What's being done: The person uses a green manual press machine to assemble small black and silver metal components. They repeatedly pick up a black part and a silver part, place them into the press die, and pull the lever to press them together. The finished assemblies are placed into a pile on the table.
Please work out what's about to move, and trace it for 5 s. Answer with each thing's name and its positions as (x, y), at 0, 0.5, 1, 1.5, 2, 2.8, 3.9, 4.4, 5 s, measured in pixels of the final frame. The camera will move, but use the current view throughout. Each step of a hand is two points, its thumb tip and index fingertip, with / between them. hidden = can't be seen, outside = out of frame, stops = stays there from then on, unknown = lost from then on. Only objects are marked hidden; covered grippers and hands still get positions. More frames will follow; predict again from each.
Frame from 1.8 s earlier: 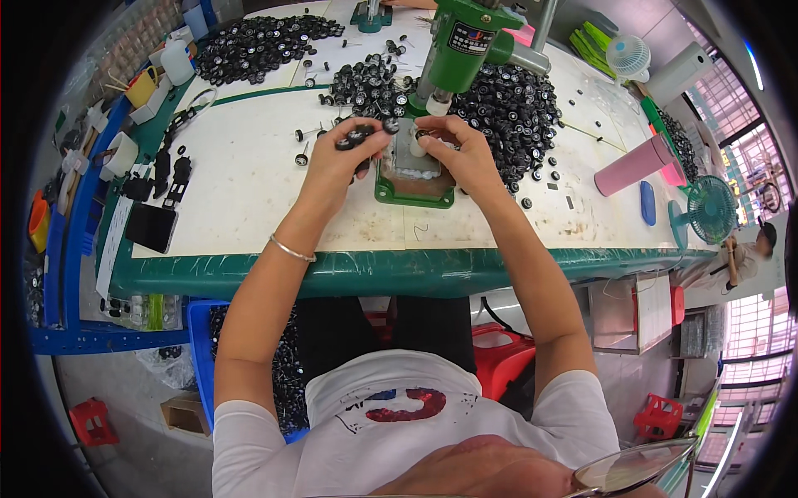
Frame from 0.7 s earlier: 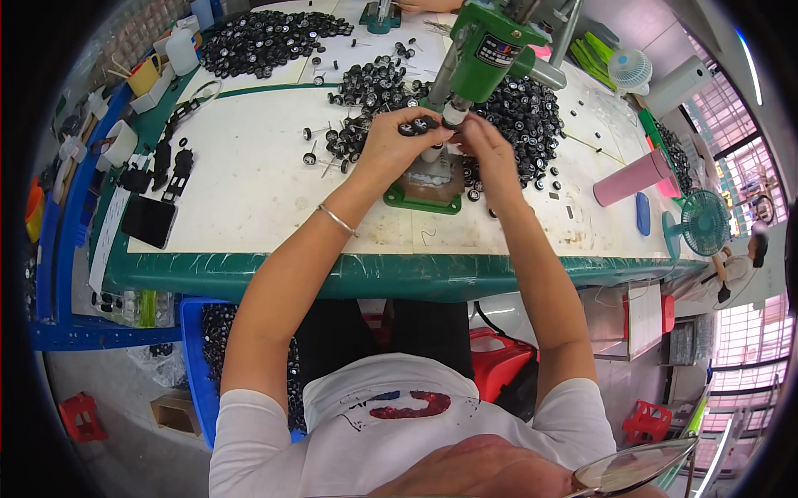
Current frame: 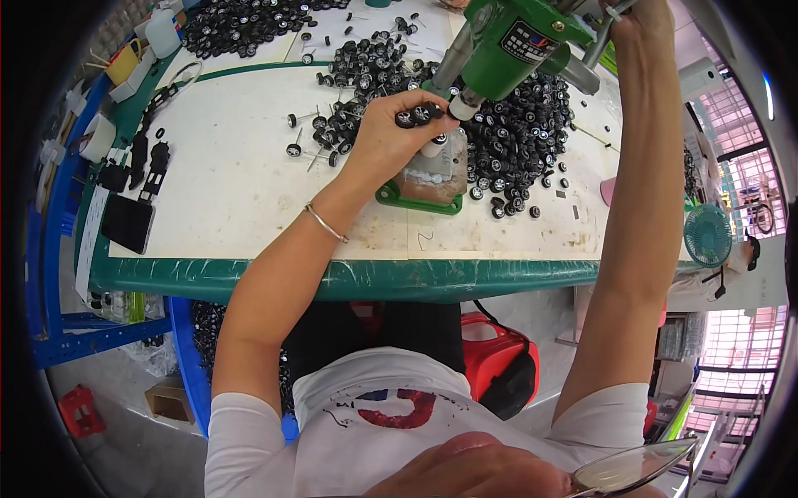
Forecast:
metal press lever with red knob: (600, 40) (603, 43) (619, 64) (609, 50) (591, 27) hidden (583, 31) (583, 35) (604, 52)
bunch of black wheel-and-axle assemblies: (415, 117) (406, 118) (405, 124) (406, 122) (274, 121) (295, 125) (394, 116) (409, 109) (402, 115)
small black wheel: hidden hidden hidden hidden hidden (495, 199) (438, 137) stops
left hand: (448, 126)/(441, 116) (444, 126)/(439, 116) (442, 131)/(437, 121) (440, 124)/(436, 113) (309, 115)/(312, 106) (325, 130)/(322, 126) (430, 129)/(422, 112) (446, 122)/(439, 108) (439, 130)/(433, 111)

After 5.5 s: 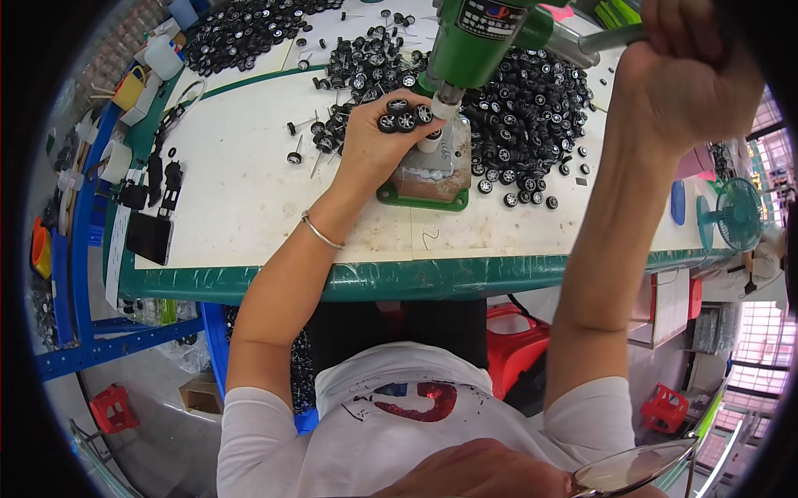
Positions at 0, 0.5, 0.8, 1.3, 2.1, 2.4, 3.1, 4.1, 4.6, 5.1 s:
metal press lever with red knob: (615, 37) (579, 4) outside (573, 0) (576, 6) (576, 6) outside (671, 39) (578, 10) (583, 9)
bunch of black wheel-and-axle assemblies: (401, 117) (402, 108) (290, 125) (278, 147) (346, 122) (351, 113) (398, 103) (406, 112) (369, 99) (264, 325)
left hand: (438, 124)/(431, 105) (434, 111)/(429, 101) (340, 115)/(331, 115) (296, 151)/(285, 142) (374, 108)/(372, 105) (390, 109)/(388, 105) (437, 118)/(429, 98) (438, 124)/(430, 103) (395, 95)/(390, 89) (288, 345)/(282, 328)

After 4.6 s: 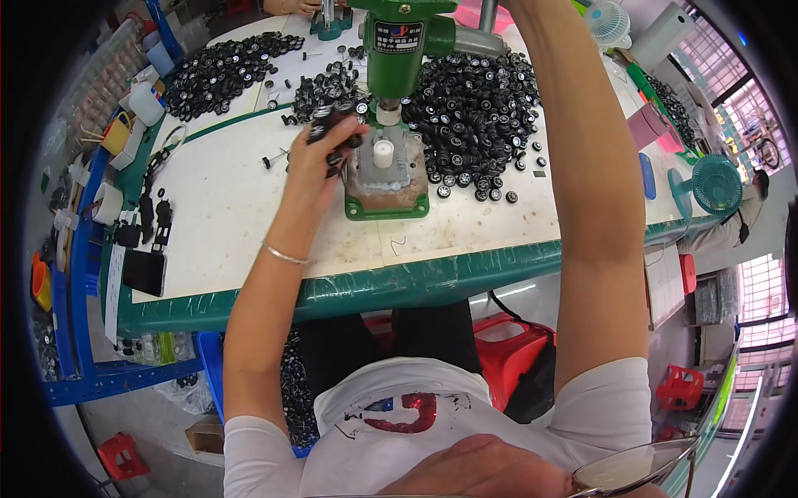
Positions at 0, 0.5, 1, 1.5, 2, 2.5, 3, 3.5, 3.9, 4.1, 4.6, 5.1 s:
metal press lever with red knob: (487, 15) (491, 13) (489, 3) (489, 3) (489, 3) (489, 3) (489, 3) outside stops
bunch of black wheel-and-axle assemblies: (329, 129) (257, 348) hidden hidden hidden hidden hidden hidden hidden hidden hidden hidden
small black wheel: hidden hidden hidden hidden (430, 144) (386, 146) (382, 146) (382, 146) (382, 146) (375, 145) (383, 147) (383, 147)
black wheel with metal axle: hidden hidden hidden hidden (279, 194) (307, 167) (317, 149) (386, 123) (393, 124) (387, 121) (386, 120) (398, 125)
left hand: (350, 123)/(347, 119) (280, 366)/(274, 352) (281, 372)/(282, 362) (326, 172)/(327, 156) (293, 194)/(288, 191) (304, 174)/(306, 167) (314, 158)/(314, 149) (392, 134)/(390, 131) (388, 131)/(389, 127) (379, 127)/(381, 119) (374, 126)/(378, 114) (395, 130)/(391, 124)
right hand: outside outside (509, 90)/(506, 88) (479, 190)/(479, 179) (436, 157)/(434, 141) (393, 149)/(391, 127) (500, 77)/(499, 72) outside (444, 125)/(441, 114) (396, 153)/(391, 133) (417, 138)/(417, 116) outside

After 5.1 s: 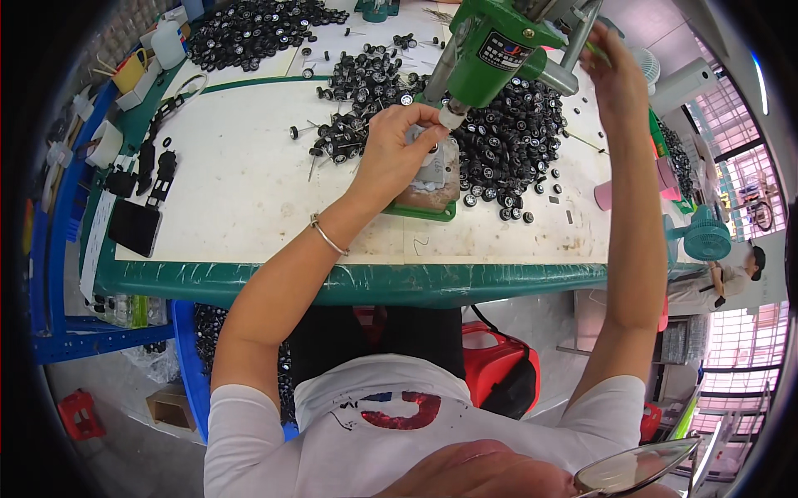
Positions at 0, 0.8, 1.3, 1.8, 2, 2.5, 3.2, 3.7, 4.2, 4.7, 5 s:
metal press lever with red knob: (580, 37) (582, 44) (594, 54) (616, 75) (623, 69) (580, 38) stops
black wheel with metal axle: (443, 127) (441, 129) (431, 134) (435, 130) (436, 129) (393, 138) (340, 153) (327, 137) hidden hidden hidden
small black wheel: hidden hidden hidden hidden hidden hidden (471, 197) (428, 139) (427, 146) stops
black wheel with metal axle: hidden hidden hidden hidden hidden hidden hidden (363, 126) (351, 127) (314, 170) (395, 167)
left hand: (439, 131)/(435, 124) (439, 137)/(438, 129) (432, 135)/(432, 130) (426, 142)/(427, 134) (442, 140)/(440, 126) (394, 119)/(389, 101) (351, 159)/(346, 153) (358, 138)/(357, 127) (362, 142)/(368, 131) (338, 167)/(337, 149) (394, 175)/(391, 172)
right hand: (608, 34)/(587, 25) outside unknown

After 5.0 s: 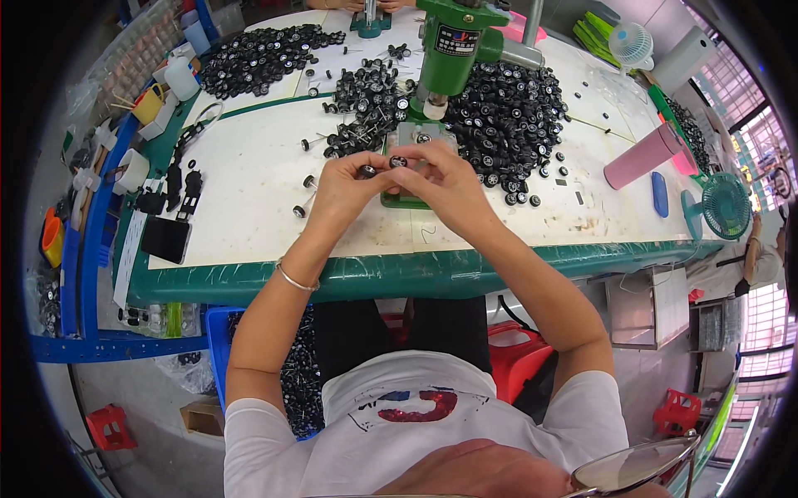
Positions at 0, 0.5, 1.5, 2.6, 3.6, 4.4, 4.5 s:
black wheel with metal axle: (397, 163) (428, 123) (423, 131) (269, 209) hidden hidden hidden
black wheel with metal axle: hidden hidden hidden hidden (300, 176) (363, 142) (385, 133)
left hand: (397, 171)/(395, 169) (435, 128)/(434, 120) (426, 136)/(426, 129) (276, 171)/(285, 171) (299, 171)/(293, 177) (364, 148)/(358, 147) (385, 144)/(378, 144)
right hand: (396, 178)/(398, 158) (573, 19)/(555, 16) unknown

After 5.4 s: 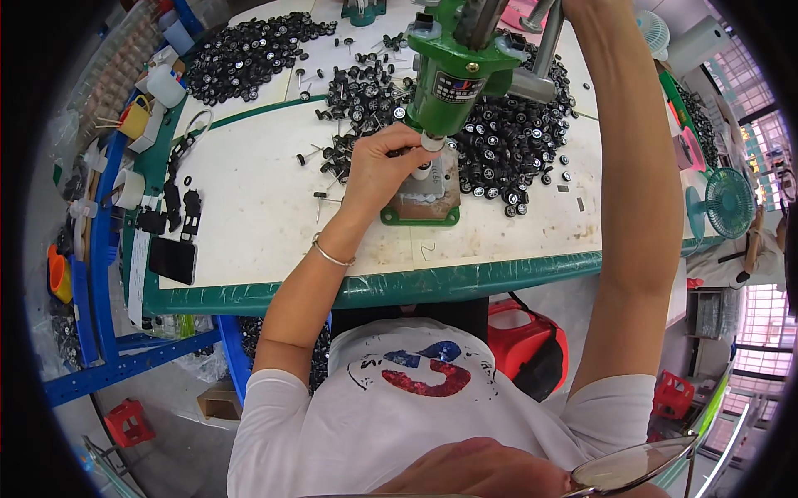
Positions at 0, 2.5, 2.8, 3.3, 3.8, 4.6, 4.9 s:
metal press lever with red knob: (549, 44) (560, 66) (564, 67) (582, 78) (549, 32) (538, 46) (534, 51)
black wheel with metal axle: (425, 149) (419, 152) (419, 154) (425, 154) (327, 166) (324, 174) (328, 198)
left hand: (432, 156)/(433, 146) (419, 160)/(422, 151) (419, 161)/(422, 152) (428, 162)/(426, 139) (319, 146)/(324, 135) (351, 178)/(345, 165) (348, 157)/(347, 145)

